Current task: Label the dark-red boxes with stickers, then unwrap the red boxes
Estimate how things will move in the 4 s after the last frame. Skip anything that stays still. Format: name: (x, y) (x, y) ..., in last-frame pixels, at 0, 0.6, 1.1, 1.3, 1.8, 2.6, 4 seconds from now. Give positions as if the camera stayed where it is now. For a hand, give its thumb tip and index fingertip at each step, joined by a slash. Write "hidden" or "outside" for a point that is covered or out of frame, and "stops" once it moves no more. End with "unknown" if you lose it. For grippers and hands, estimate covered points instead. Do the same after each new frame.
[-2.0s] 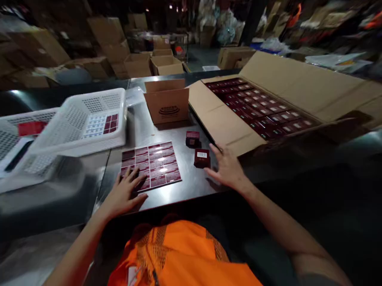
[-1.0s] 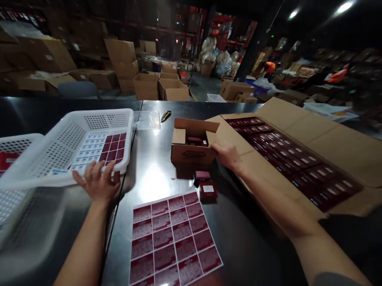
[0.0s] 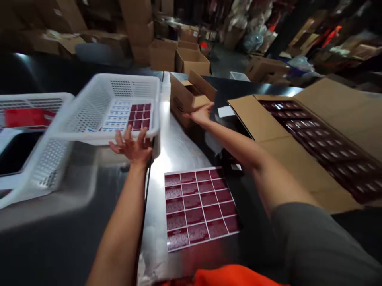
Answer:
small open cardboard box: (199, 115) (167, 104) stops
sheet of dark-red stickers: (199, 206) (202, 208) (205, 216) (210, 219) (234, 216) (219, 211) (255, 231)
dark-red sticker: hidden hidden hidden hidden (206, 190) (201, 186) (231, 202)
dark-red sticker: hidden hidden hidden hidden (222, 188) (214, 186) hidden
left hand: (149, 138)/(143, 131) (169, 145)/(162, 135) (215, 178)/(212, 177) (213, 181)/(206, 179) (213, 191)/(204, 177) (197, 180)/(194, 169) (243, 199)/(225, 187)

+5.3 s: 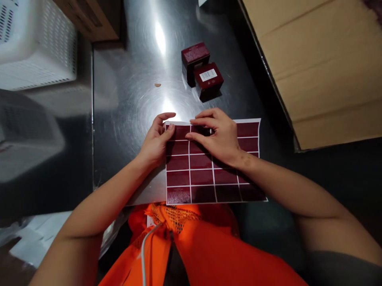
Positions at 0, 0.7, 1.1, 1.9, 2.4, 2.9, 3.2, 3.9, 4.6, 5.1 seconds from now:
sheet of dark-red stickers: (213, 161) (213, 160) (212, 160) (211, 170) (200, 161) (200, 164) stops
small dark-red box: (195, 61) (195, 61) (195, 61) (195, 61) (195, 61) (197, 62) (183, 85) (175, 98) stops
small dark-red box: (208, 81) (208, 81) (208, 81) (208, 81) (208, 81) (220, 84) (219, 85) (228, 85) (221, 92) (216, 92)
dark-red sticker: (178, 133) (178, 132) (178, 132) (173, 164) (254, 23) (258, 19) (251, 28) (286, 11) (263, 36) (262, 34)
dark-red sticker: hidden hidden hidden (190, 138) (186, 129) (185, 132) stops
left hand: (182, 123)/(173, 116) (180, 122)/(174, 115) (180, 123)/(173, 116) (172, 130)/(171, 121) (163, 119)/(164, 108) (201, 72)/(193, 54) (179, 98)/(178, 77) (177, 108)/(170, 87) (175, 111)/(168, 89) (174, 111)/(169, 90)
right hand: (186, 133)/(187, 123) (186, 132)/(189, 131) (186, 131)/(187, 128) (185, 163)/(184, 163) (199, 95)/(244, 45) (211, 97)/(245, 48) (210, 99)/(240, 53) (221, 99)/(276, 45) (217, 100)/(256, 61) (211, 109)/(254, 60)

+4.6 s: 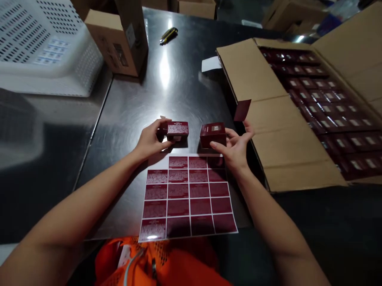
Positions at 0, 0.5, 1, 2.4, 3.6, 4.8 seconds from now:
small dark-red box: (213, 136) (210, 136) (207, 140) (190, 153) (193, 163) (196, 158)
dark-red sticker: (242, 110) (242, 110) (237, 112) (232, 114) (201, 124) (211, 119)
left hand: (174, 141)/(172, 123) (173, 141)/(172, 124) (174, 140)/(172, 123) (196, 162)/(189, 152) (200, 178)/(193, 159) (196, 165)/(190, 149)
right hand: (210, 142)/(238, 121) (206, 148)/(237, 120) (205, 147)/(234, 120) (230, 136)/(237, 127) (199, 172)/(207, 136) (200, 170)/(215, 132)

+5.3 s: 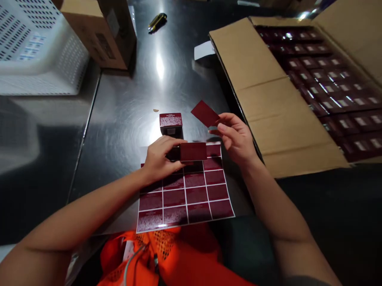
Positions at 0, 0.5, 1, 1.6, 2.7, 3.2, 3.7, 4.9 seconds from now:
small dark-red box: (193, 152) (193, 152) (191, 148) (191, 148) (186, 148) (189, 151) stops
dark-red sticker: (205, 114) (206, 124) (209, 121) (209, 122) (199, 146) (193, 149) stops
left hand: (193, 159)/(189, 144) (191, 159)/(188, 144) (189, 159)/(187, 140) (191, 159)/(187, 138) (186, 154)/(184, 143) (184, 154)/(183, 143) stops
right hand: (217, 125)/(218, 119) (214, 124)/(218, 124) (215, 125)/(221, 122) (214, 125)/(221, 123) (210, 142)/(219, 124) (202, 144)/(217, 128) (199, 146)/(216, 129) (197, 146)/(218, 130)

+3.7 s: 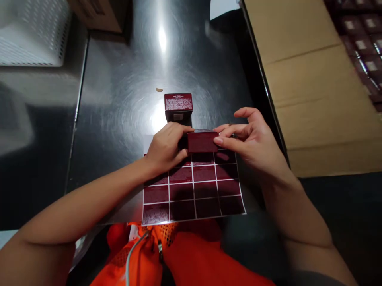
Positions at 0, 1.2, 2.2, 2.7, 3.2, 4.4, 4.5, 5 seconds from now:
small dark-red box: (200, 143) (201, 144) (148, 130) (154, 138) (152, 143) (127, 129) stops
dark-red sticker: (203, 142) (203, 143) (140, 120) (146, 129) (144, 135) (111, 120) stops
dark-red sticker: hidden hidden (177, 142) hidden hidden (172, 159) stops
left hand: (191, 146)/(194, 133) (191, 147)/(195, 134) (142, 137)/(147, 126) (151, 142)/(152, 132) (153, 153)/(143, 137) (118, 140)/(111, 125) (119, 142)/(110, 124) (119, 145)/(111, 126)
right hand: (214, 138)/(235, 116) (211, 138)/(240, 118) (184, 147)/(184, 133) (181, 149)/(181, 138) (181, 147)/(185, 135) (185, 158)/(185, 149) (184, 160)/(184, 146) (185, 161)/(185, 155)

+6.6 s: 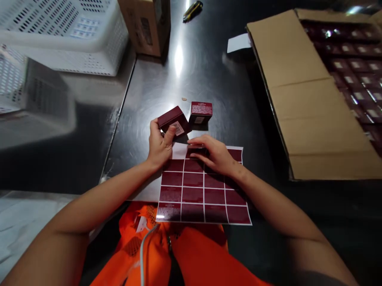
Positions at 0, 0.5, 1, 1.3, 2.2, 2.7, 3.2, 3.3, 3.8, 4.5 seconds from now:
sheet of dark-red stickers: (204, 183) (206, 180) (204, 187) (203, 191) stops
small dark-red box: (201, 113) (201, 113) (201, 113) (201, 113) (201, 113) (201, 113) (201, 113) (201, 113) (201, 113) (217, 121)
small dark-red box: (174, 124) (180, 126) (178, 125) (175, 123) (213, 148) (209, 156) (214, 154) stops
dark-red sticker: (195, 153) (191, 155) (200, 168) (256, 144) (260, 122) (279, 127) (240, 154) (228, 156) (216, 169) (230, 183)
left hand: (174, 125)/(166, 121) (180, 125)/(172, 121) (180, 127)/(170, 121) (180, 131)/(165, 117) (215, 160)/(211, 133) (207, 163)/(204, 146) (212, 161)/(204, 155) (211, 161)/(207, 164) (206, 162)/(208, 168) (210, 175)/(213, 179)
right hand: (191, 153)/(187, 143) (193, 154)/(186, 154) (204, 167)/(202, 170) (254, 152)/(271, 147) (221, 161)/(233, 137) (252, 153)/(281, 122) (243, 156)/(255, 132) (235, 162)/(246, 137) (215, 131)/(228, 105) (216, 128)/(225, 98)

